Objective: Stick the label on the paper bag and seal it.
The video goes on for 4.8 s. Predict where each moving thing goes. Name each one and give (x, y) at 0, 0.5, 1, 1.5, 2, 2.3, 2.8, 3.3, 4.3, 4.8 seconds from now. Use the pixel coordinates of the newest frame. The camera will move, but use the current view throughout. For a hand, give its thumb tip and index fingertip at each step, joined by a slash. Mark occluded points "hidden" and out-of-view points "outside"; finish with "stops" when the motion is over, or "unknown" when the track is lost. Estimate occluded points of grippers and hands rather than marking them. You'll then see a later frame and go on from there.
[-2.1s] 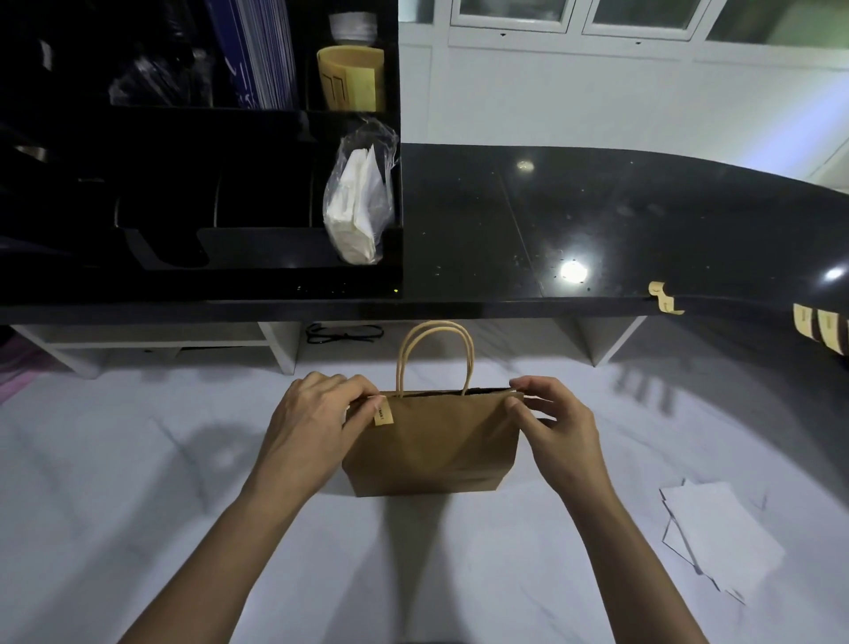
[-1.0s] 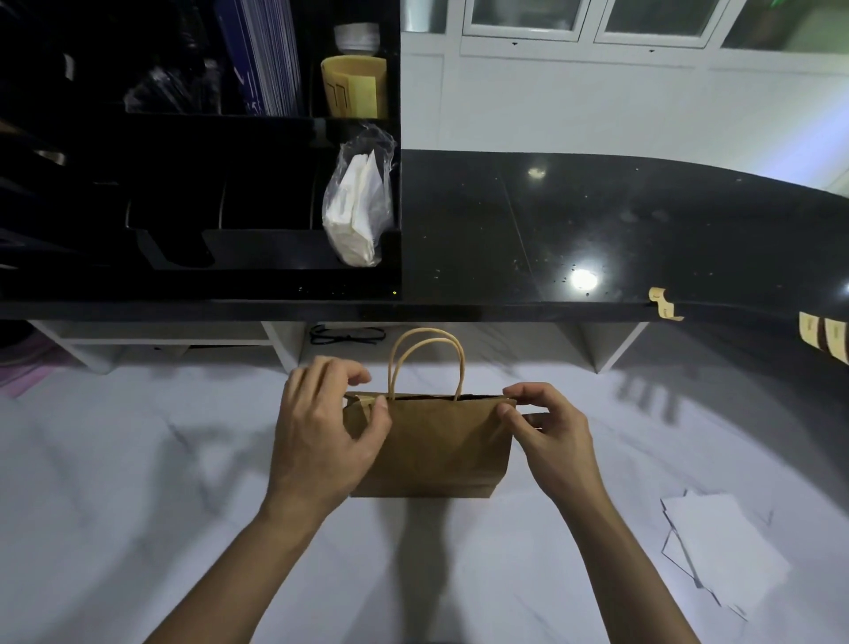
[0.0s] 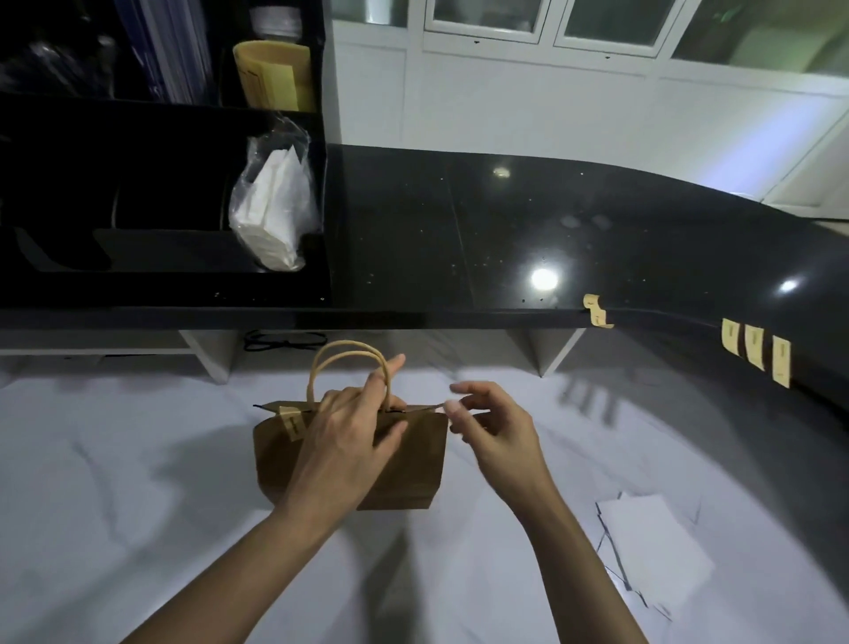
small yellow label sticker: (597, 312) (597, 312) (587, 309) (464, 378) (420, 410) (419, 417) stops
left hand: (408, 424)/(400, 354) (408, 425)/(402, 366) (406, 425)/(404, 370) (404, 425)/(401, 378) (400, 425)/(403, 399) (401, 417)/(415, 395) (405, 413)/(419, 401) (421, 411)/(424, 409) (293, 441)/(304, 421) (267, 424)/(282, 405)
right hand: (462, 393)/(462, 390) (609, 304)/(584, 325) (582, 315)/(580, 320) (470, 388)/(460, 394) (422, 417)/(416, 428) (419, 419)/(414, 439) (418, 422)/(435, 446) (420, 434)/(423, 433) (421, 435)/(424, 437) (420, 436)/(425, 439)

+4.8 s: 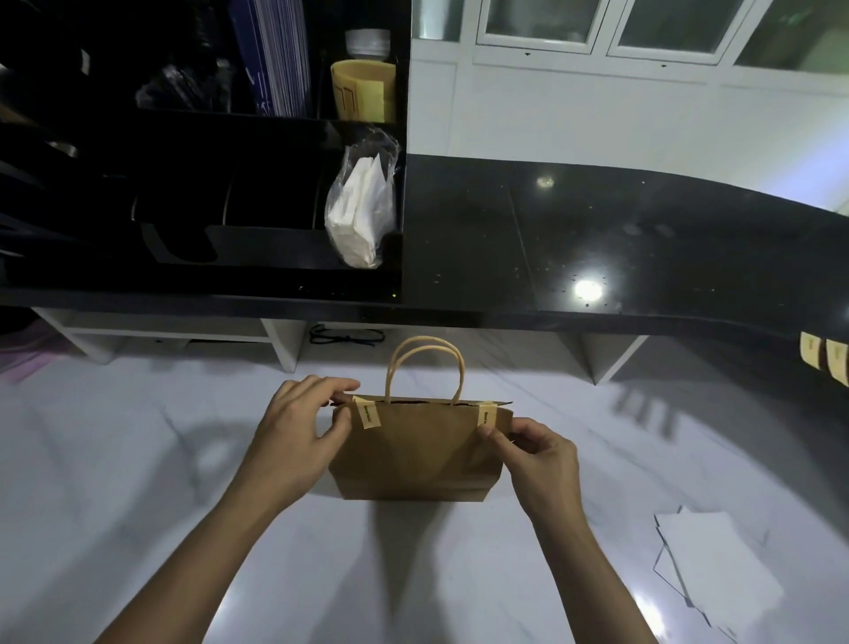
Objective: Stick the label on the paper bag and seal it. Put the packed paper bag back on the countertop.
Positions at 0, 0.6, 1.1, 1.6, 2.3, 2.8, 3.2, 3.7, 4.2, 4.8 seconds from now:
brown paper bag with handles: (418, 450) (418, 451) (419, 453) (420, 452) (424, 446) (449, 446) (464, 474) (544, 586) outside hidden
small yellow label sticker: (487, 416) (487, 416) (488, 418) (488, 419) (491, 406) (525, 386) (557, 421) (696, 577) outside hidden
left hand: (347, 406)/(360, 390) (363, 415)/(361, 406) (359, 412)/(370, 405) (366, 411)/(364, 389) (378, 465)/(340, 407) (401, 481)/(366, 397) (407, 497)/(388, 404) (474, 580)/(477, 461) outside unknown
right hand: (485, 429)/(490, 433) (485, 430)/(490, 431) (487, 432)/(491, 435) (487, 432)/(489, 434) (465, 471)/(486, 442) (493, 483)/(556, 432) (508, 518)/(586, 480) outside outside unknown

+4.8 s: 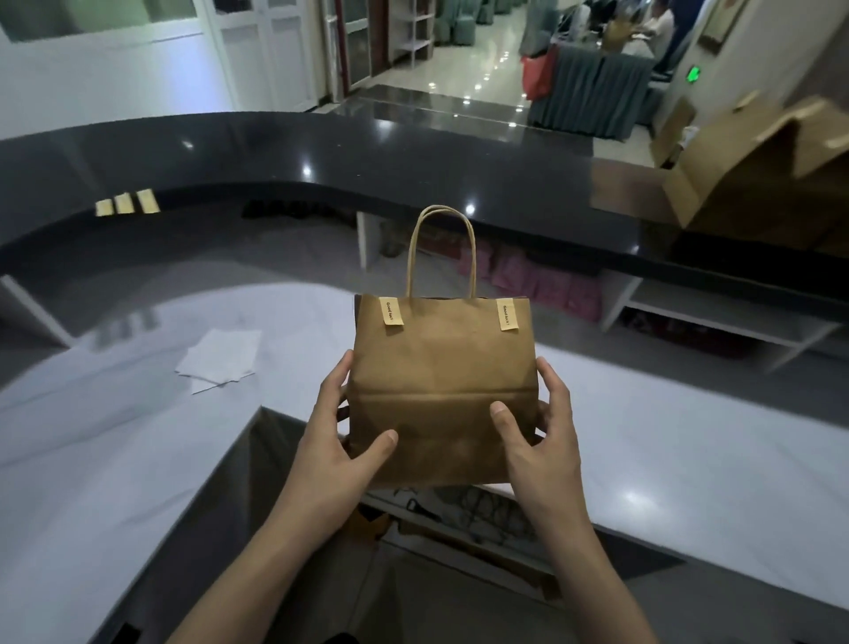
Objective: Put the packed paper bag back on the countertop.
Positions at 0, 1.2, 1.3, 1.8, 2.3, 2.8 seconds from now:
brown paper bag with handles: (443, 392) (647, 234) (661, 218) (693, 172) (689, 175) (689, 155)
small yellow label sticker: (507, 313) (749, 189) (764, 171) (782, 136) (737, 162) (697, 140)
left hand: (399, 429)/(356, 349) (585, 236)/(592, 170) (597, 219)/(605, 154) (624, 170)/(639, 113) (646, 176)/(636, 123) (674, 182)/(661, 151)
right hand: (503, 401)/(544, 357) (690, 270)/(729, 253) (704, 254)/(743, 237) (710, 224)/(759, 187) (669, 227)/(717, 196) (639, 220)/(688, 174)

